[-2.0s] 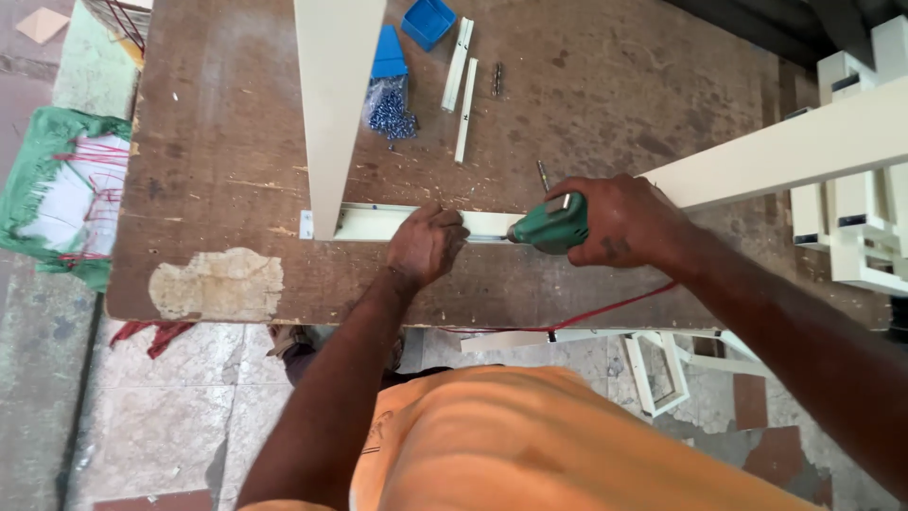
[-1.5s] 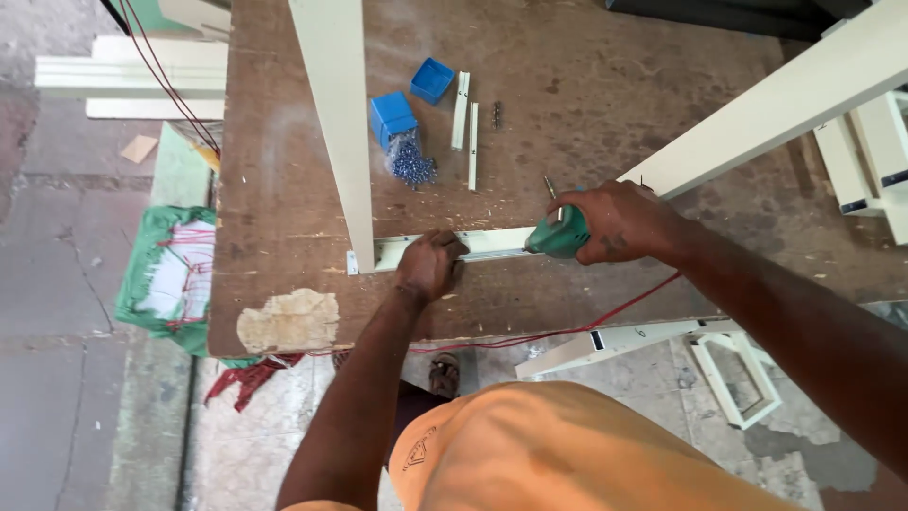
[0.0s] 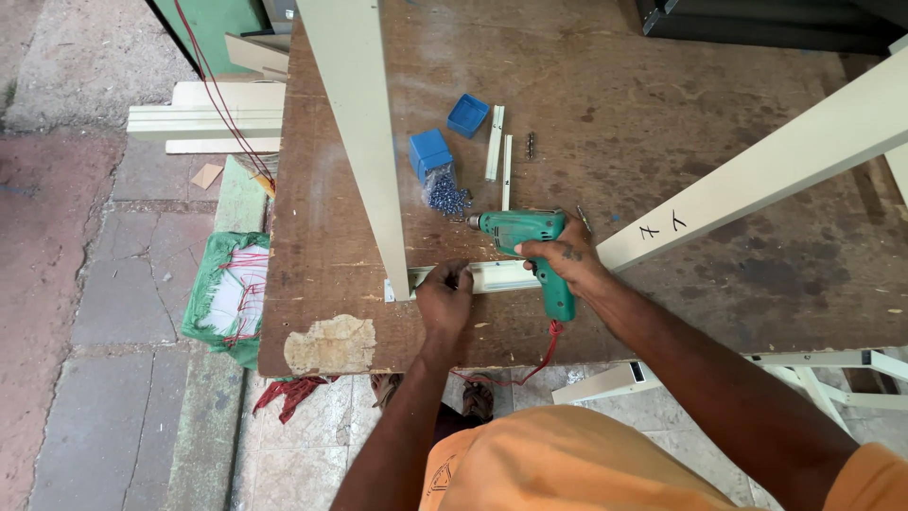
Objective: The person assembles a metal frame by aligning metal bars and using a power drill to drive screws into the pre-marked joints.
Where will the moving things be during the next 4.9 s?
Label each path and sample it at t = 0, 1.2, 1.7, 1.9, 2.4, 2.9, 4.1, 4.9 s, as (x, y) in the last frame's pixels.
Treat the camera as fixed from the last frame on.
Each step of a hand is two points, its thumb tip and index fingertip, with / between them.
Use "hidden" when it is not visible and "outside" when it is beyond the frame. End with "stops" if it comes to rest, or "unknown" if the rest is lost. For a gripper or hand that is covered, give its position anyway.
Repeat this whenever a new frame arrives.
green power drill: (531, 241) (614, 293) (608, 274) (591, 269) (579, 262) (574, 261) (527, 241) (543, 238)
left hand: (467, 270)/(466, 261) (478, 248)/(477, 248) (490, 286)/(491, 275) (489, 286)/(489, 276) (489, 288)/(491, 277) (489, 289)/(489, 277) (502, 221)/(512, 218) (512, 223)/(525, 239)
right hand: (520, 248)/(528, 225) (607, 323)/(611, 269) (619, 312)/(609, 251) (605, 306)/(594, 248) (595, 302)/(584, 245) (591, 300)/(580, 243) (562, 270)/(535, 231) (562, 278)/(540, 246)

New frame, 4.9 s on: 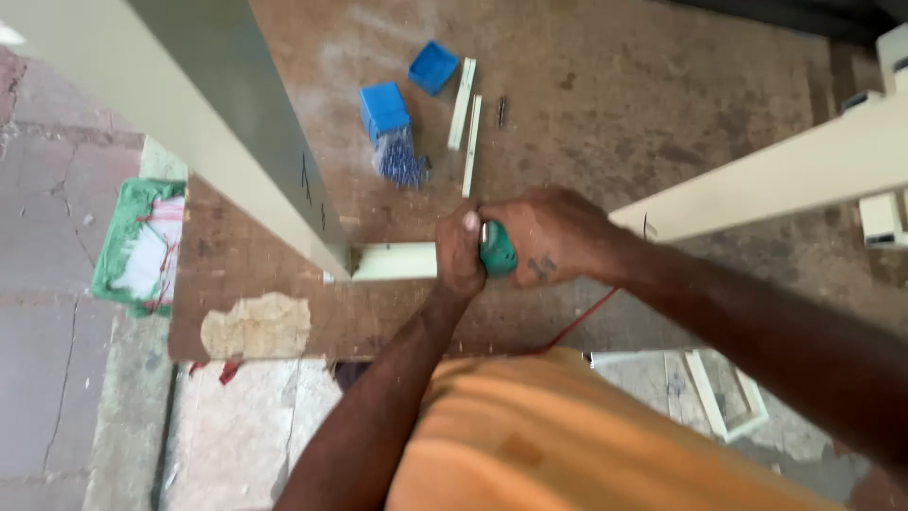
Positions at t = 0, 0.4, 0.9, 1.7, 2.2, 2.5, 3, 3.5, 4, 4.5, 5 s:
green power drill: (497, 247) (495, 255) (492, 258) (501, 289) (609, 349) (699, 332) (706, 265) (698, 279) stops
cream rectangular metal frame: (759, 185) (759, 185) (759, 185) (759, 185) (759, 185) (759, 185) (759, 124) outside (794, 194) (759, 170) (794, 192)
left hand: (468, 213)/(485, 227) (467, 221)/(482, 235) (463, 220)/(483, 228) (451, 290)/(449, 276) (461, 282)/(450, 265) (483, 279)/(477, 254) (683, 272)/(665, 208) (723, 1)/outside (325, 171)/(443, 125) (225, 172)/(351, 137) (201, 202)/(360, 163)
right hand: (521, 282)/(499, 241) (520, 293)/(496, 249) (518, 299)/(495, 259) (522, 314)/(496, 266) (608, 382)/(596, 303) (687, 340)/(688, 322) (702, 268)/(747, 266) (621, 294)/(637, 245) (663, 248)/(683, 217) (611, 250)/(624, 217) (506, 304)/(507, 288)

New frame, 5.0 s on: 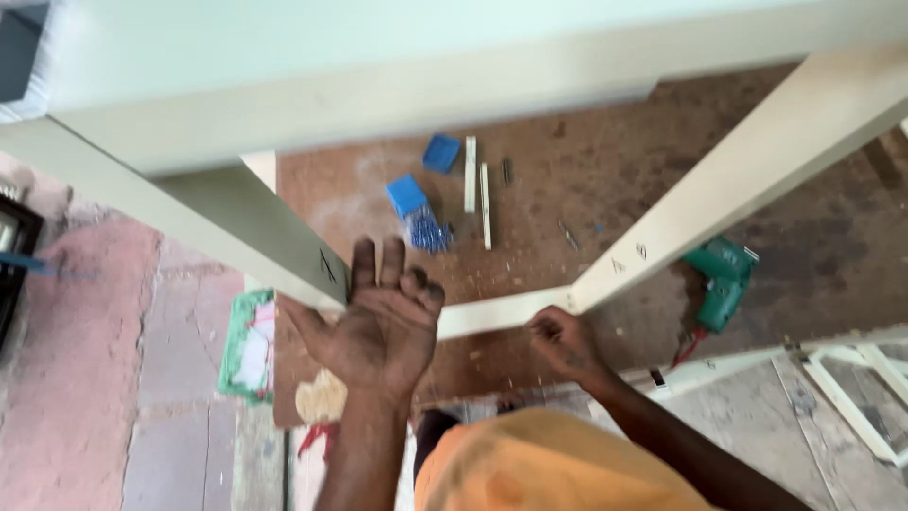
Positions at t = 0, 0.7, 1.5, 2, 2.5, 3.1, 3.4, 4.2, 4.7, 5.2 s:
cream rectangular metal frame: (717, 192) (694, 223) stops
thin cream metal strip: (485, 206) (485, 206) (497, 261) (484, 258) (458, 392) (407, 416) (427, 373) (508, 439) (512, 441) (518, 455)
left hand: (273, 300)/(365, 254) (319, 335)/(390, 321) (412, 366)/(443, 366) (452, 356)/(468, 356) (475, 337)/(476, 319) (464, 342)/(461, 325) (434, 360)/(414, 352) (498, 337)/(496, 325) (509, 338)/(508, 332) (512, 337)/(508, 337)
right hand: (538, 338)/(536, 323) (493, 260)/(500, 247) (508, 273)/(517, 271) (514, 266)/(504, 252) (494, 332)/(490, 322) (505, 331)/(500, 320) (517, 341)/(513, 331) (517, 324)/(502, 307) (516, 319)/(513, 318) (509, 303)/(514, 307)

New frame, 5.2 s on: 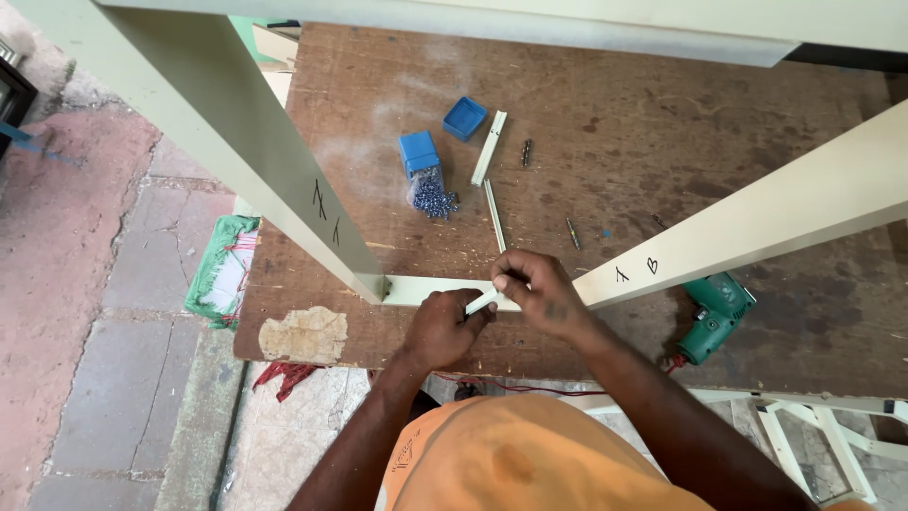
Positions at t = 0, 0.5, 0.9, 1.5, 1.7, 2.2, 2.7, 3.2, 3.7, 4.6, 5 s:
thin cream metal strip: (480, 302) (469, 305) (470, 298) (459, 299) (455, 302) (454, 297) (448, 305) (447, 303) (451, 299) (440, 296) (444, 297)
left hand: (491, 311)/(488, 311) (480, 317)/(474, 302) (475, 305)/(479, 291) (455, 307)/(461, 293) (449, 310)/(455, 296) (442, 309)/(451, 292) (437, 318)/(447, 301) (438, 314)/(447, 298) (438, 310)/(447, 296) (430, 303)/(437, 293) (434, 305)/(440, 293)
right hand: (497, 276)/(500, 283) (490, 305)/(478, 289) (501, 305)/(497, 288) (487, 307)/(481, 294) (481, 310)/(476, 297) (477, 307)/(473, 293) (452, 224)/(456, 214) (448, 204)/(450, 204) (448, 205)/(448, 196) (540, 349)/(538, 342) (654, 246)/(661, 244)

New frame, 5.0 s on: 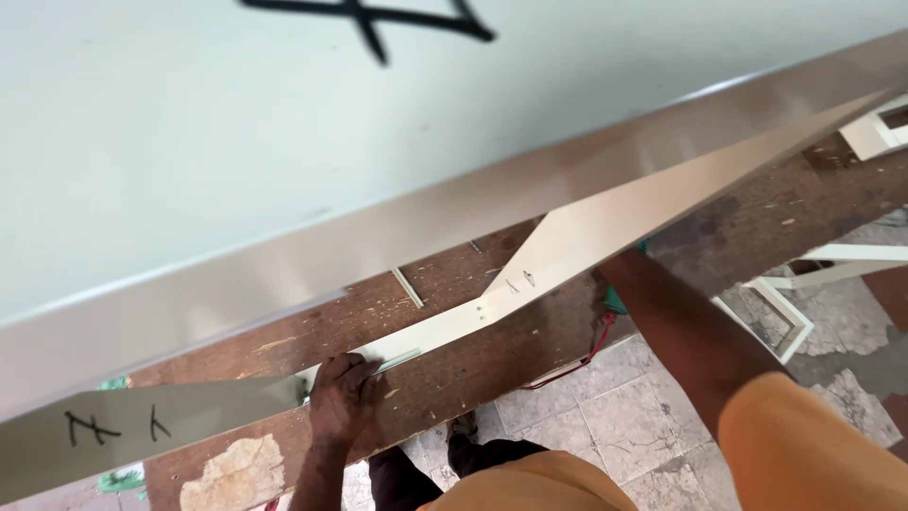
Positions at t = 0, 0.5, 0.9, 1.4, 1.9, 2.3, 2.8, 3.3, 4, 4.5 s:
green power drill: (619, 291) (619, 291) (619, 291) (628, 252) (735, 355) (618, 458) outside outside outside (196, 509)
left hand: (376, 378)/(377, 363) (380, 377)/(378, 362) (377, 377)/(377, 363) (377, 372)/(379, 357) (379, 367)/(379, 354) (374, 379)/(372, 364) (376, 370)/(376, 360) (354, 371)/(356, 360) stops
right hand: (569, 214)/(574, 209) (540, 186)/(549, 179) (555, 199)/(565, 189) (602, 276)/(648, 231) (760, 365)/(739, 307) (723, 428)/(673, 348) (553, 374)/(536, 304) (467, 386)/(455, 313) (455, 383)/(442, 313) (452, 381)/(439, 311)

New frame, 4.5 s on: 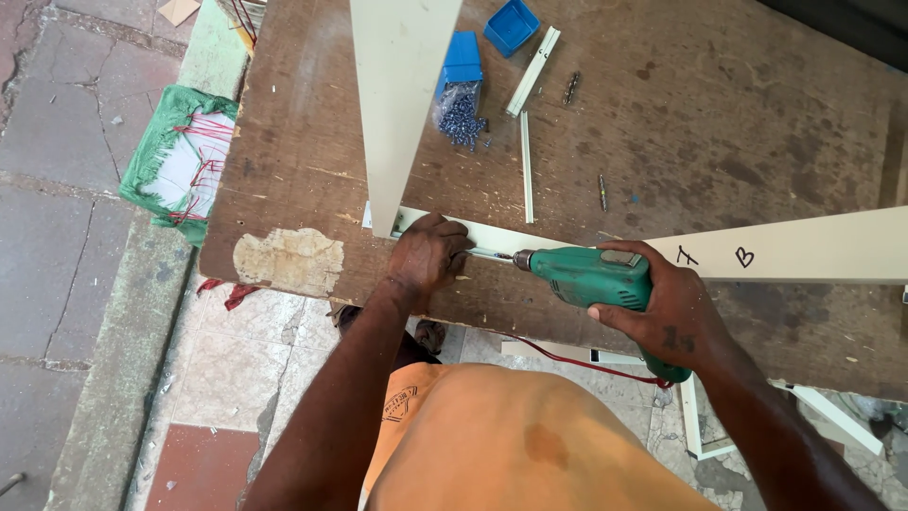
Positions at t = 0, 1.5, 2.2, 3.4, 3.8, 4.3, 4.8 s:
green power drill: (596, 278) (538, 254) (542, 257) (634, 357) (626, 320) (620, 334) (618, 342)
thin cream metal strip: (475, 251) (466, 248) (468, 257) (426, 247) stops
left hand: (462, 255)/(468, 246) (457, 251)/(464, 245) (455, 259)/(462, 247) (491, 155)/(488, 156) (475, 212)/(492, 222) (469, 233)/(478, 243) (469, 250)/(475, 253)
right hand: (590, 315)/(606, 249) (568, 285)/(532, 231) (566, 297)/(541, 235) (647, 402)/(654, 330) (628, 370)/(657, 299) (619, 382)/(643, 310) (617, 390)/(638, 315)

